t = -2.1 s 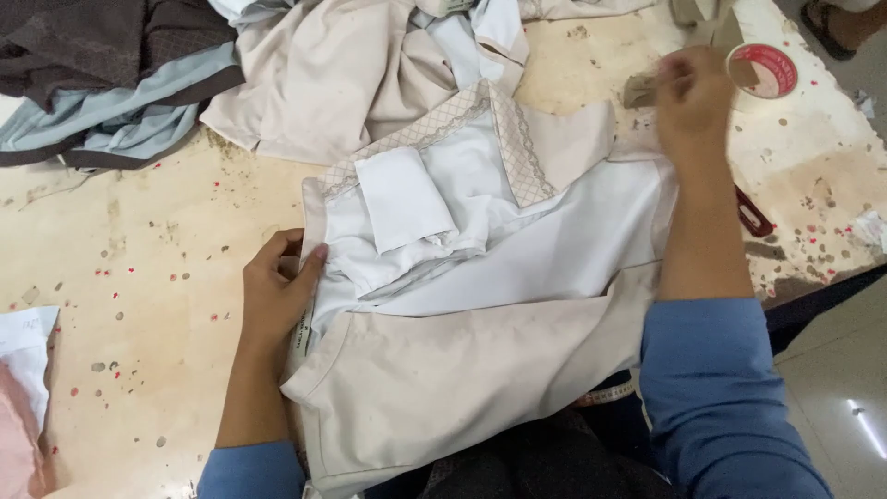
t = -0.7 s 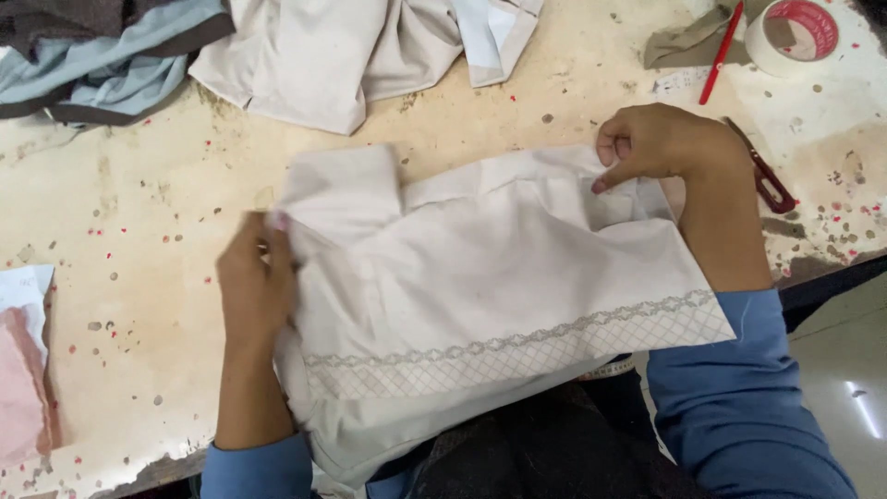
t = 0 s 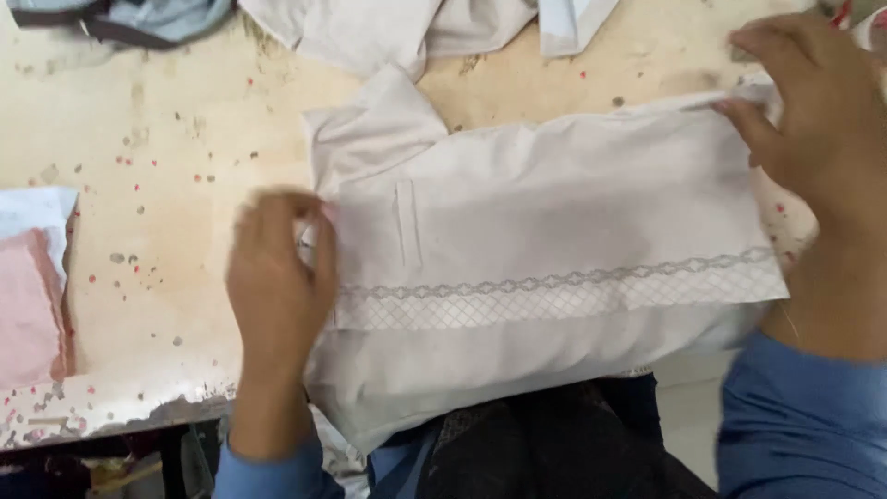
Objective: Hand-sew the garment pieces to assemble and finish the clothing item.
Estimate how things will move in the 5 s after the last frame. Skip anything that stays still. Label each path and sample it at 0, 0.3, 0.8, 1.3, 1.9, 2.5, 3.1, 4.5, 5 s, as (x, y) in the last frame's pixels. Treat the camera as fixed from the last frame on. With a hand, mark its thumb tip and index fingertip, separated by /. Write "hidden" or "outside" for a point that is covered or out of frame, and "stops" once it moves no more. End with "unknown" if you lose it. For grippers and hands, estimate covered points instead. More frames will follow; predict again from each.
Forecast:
beige short-sleeved shirt with embroidered placket: (534, 263) (532, 272) (508, 250) (510, 241) (501, 241) (513, 242) (509, 241) (511, 242) (508, 255)
left hand: (327, 220)/(327, 215) (438, 314)/(423, 254) (365, 274)/(366, 234) (266, 285)/(247, 262) (252, 230)/(283, 194) (338, 321)/(303, 296) (312, 309)/(319, 298) (341, 327)/(348, 290) (332, 291)/(342, 293)
right hand: (710, 102)/(730, 44) (744, 138)/(767, 90) (616, 184)/(617, 125) (381, 296)/(348, 283) (386, 300)/(347, 283) (375, 286)/(361, 276) (381, 278)/(356, 269) (567, 283)/(521, 255) (812, 250)/(798, 240)

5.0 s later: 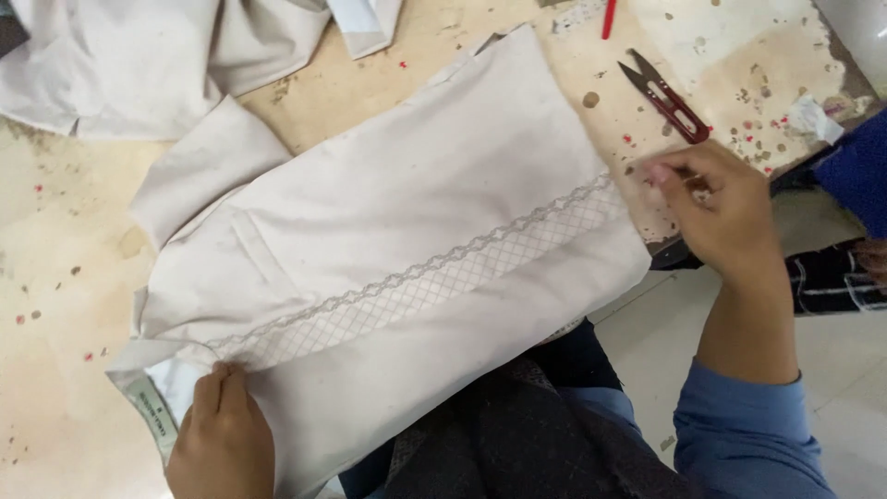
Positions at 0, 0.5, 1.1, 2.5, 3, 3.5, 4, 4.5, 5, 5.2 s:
beige short-sleeved shirt with embroidered placket: (402, 263) (406, 260) (400, 255) (394, 253) (352, 222) (339, 225) (330, 266) (241, 252) (269, 236) (307, 230)
left hand: (219, 378)/(234, 374) (230, 381)/(236, 370) (222, 373)/(236, 373) (249, 385)/(222, 363) (199, 333)/(169, 300) (386, 380)/(350, 325) (167, 483)/(122, 484) outside (59, 492)/(68, 453) (220, 421)/(203, 383)
right hand: (655, 171)/(643, 164) (635, 165)/(644, 160) (604, 171)/(608, 173) (609, 166)/(622, 164) (570, 118)/(562, 126) (461, 307)/(433, 241) (340, 283)/(338, 263) (243, 94)/(196, 41) (595, 224)/(548, 187) (551, 292)/(525, 259)

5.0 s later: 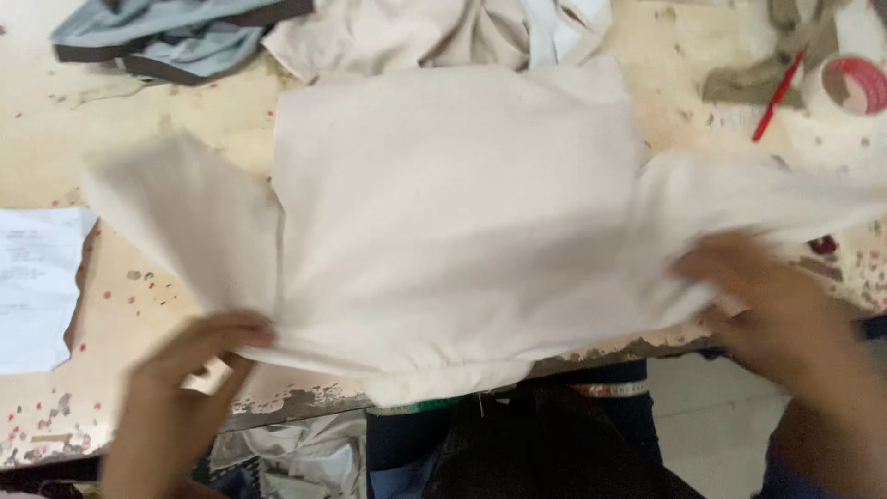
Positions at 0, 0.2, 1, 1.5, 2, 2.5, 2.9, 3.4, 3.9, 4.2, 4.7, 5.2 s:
beige short-sleeved shirt with embroidered placket: (457, 229) (482, 235) (501, 243) (498, 244) (493, 214) (560, 222) (562, 226) (565, 220) (554, 192) stops
left hand: (254, 360)/(271, 334) (371, 357)/(368, 322) (504, 371)/(487, 289) (252, 359)/(223, 366) (373, 270)/(351, 274) (517, 355)/(549, 321) (530, 370)/(507, 344) (529, 362)/(508, 349) (542, 316)/(529, 270) (565, 305)/(589, 277) (554, 316)/(544, 314) (546, 328)/(549, 316)
right hand: (721, 318)/(687, 270) (669, 362)/(645, 325) (655, 300)/(669, 243) (657, 304)/(666, 247) (565, 329)/(562, 255) (707, 268)/(755, 237) (674, 280)/(668, 241) (546, 339)/(539, 325) (536, 203)/(536, 201) (535, 206)/(536, 206) (533, 206)/(535, 201) (540, 205)/(537, 202)

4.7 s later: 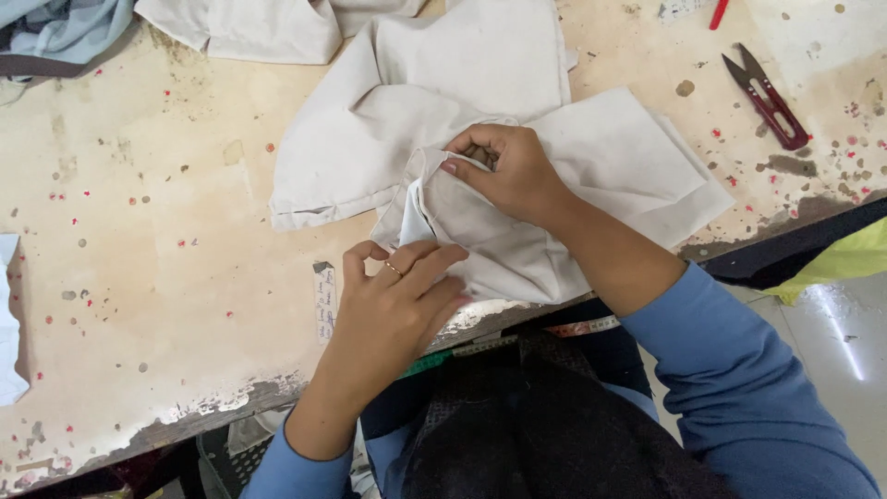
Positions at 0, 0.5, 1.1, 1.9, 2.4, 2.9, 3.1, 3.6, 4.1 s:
beige short-sleeved shirt with embroidered placket: (457, 139) (457, 141) (480, 168) (477, 172) (481, 171) (483, 174) (486, 173) (484, 162) (492, 162)
left hand: (466, 287)/(455, 286) (461, 300)/(462, 287) (443, 330)/(453, 334) (435, 321)/(470, 319) (438, 318)/(449, 325) (432, 314)/(444, 321) (437, 315)/(442, 313) (454, 247)/(443, 240) (434, 276)/(432, 274)
right hand: (444, 164)/(447, 158) (449, 162)/(446, 159) (474, 300)/(482, 320) (474, 307)/(483, 325) (492, 304)/(479, 310) (553, 291)/(548, 283) (565, 291)/(556, 281) (594, 260)/(573, 258) (566, 274)/(578, 275)

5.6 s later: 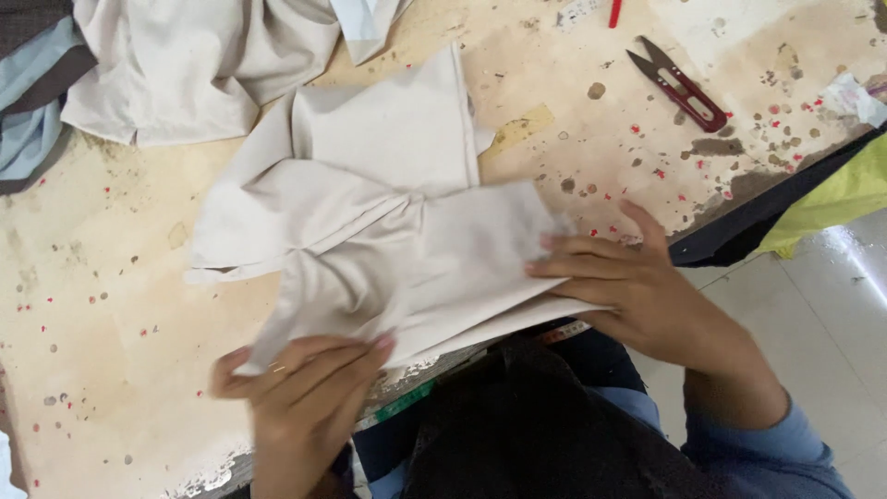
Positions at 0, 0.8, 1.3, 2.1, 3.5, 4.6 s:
beige short-sleeved shirt with embroidered placket: (381, 222) (377, 254) (376, 256) (290, 326) (336, 305) (288, 256)
left hand: (384, 350)/(394, 352) (325, 388)/(344, 383) (317, 378)/(331, 376) (60, 443)/(65, 419) (177, 482)/(181, 468) outside
right hand: (564, 311)/(537, 297) (575, 304)/(559, 260) (571, 307)/(580, 302) (457, 205)/(444, 193) (345, 122)/(341, 101) outside

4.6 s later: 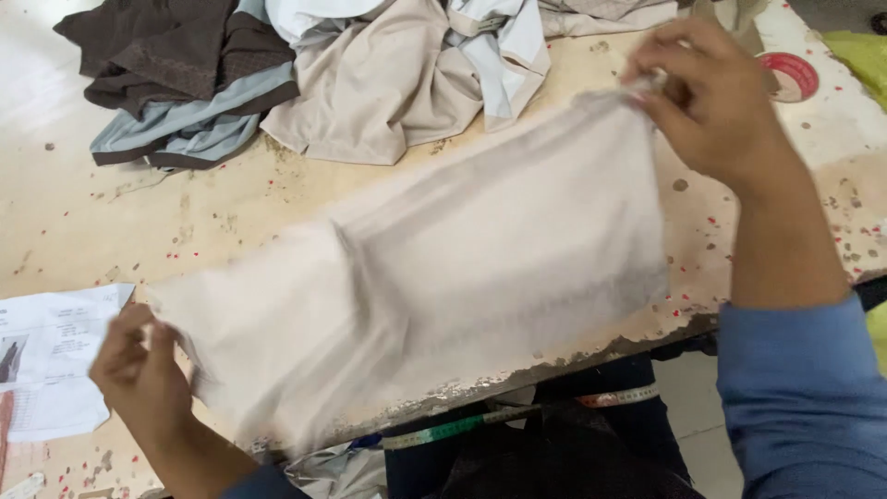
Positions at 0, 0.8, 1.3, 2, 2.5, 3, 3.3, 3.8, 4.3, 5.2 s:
beige short-sleeved shirt with embroidered placket: (423, 263) (493, 250) (496, 255) (483, 273) (529, 255) (524, 220) stops
dark red thread snips: (743, 199) (743, 199) (743, 199) (636, 175) (484, 250) (499, 242) (476, 298) (471, 296) (469, 296) (492, 301)
left hand: (153, 327)/(157, 324) (316, 388)/(327, 370) (317, 343)/(277, 330) (339, 294)/(326, 299) (396, 272)/(397, 247) (416, 262)/(430, 271) (422, 273)/(436, 283) (416, 275)/(436, 284) (417, 275)/(433, 288) (423, 277)/(428, 294)

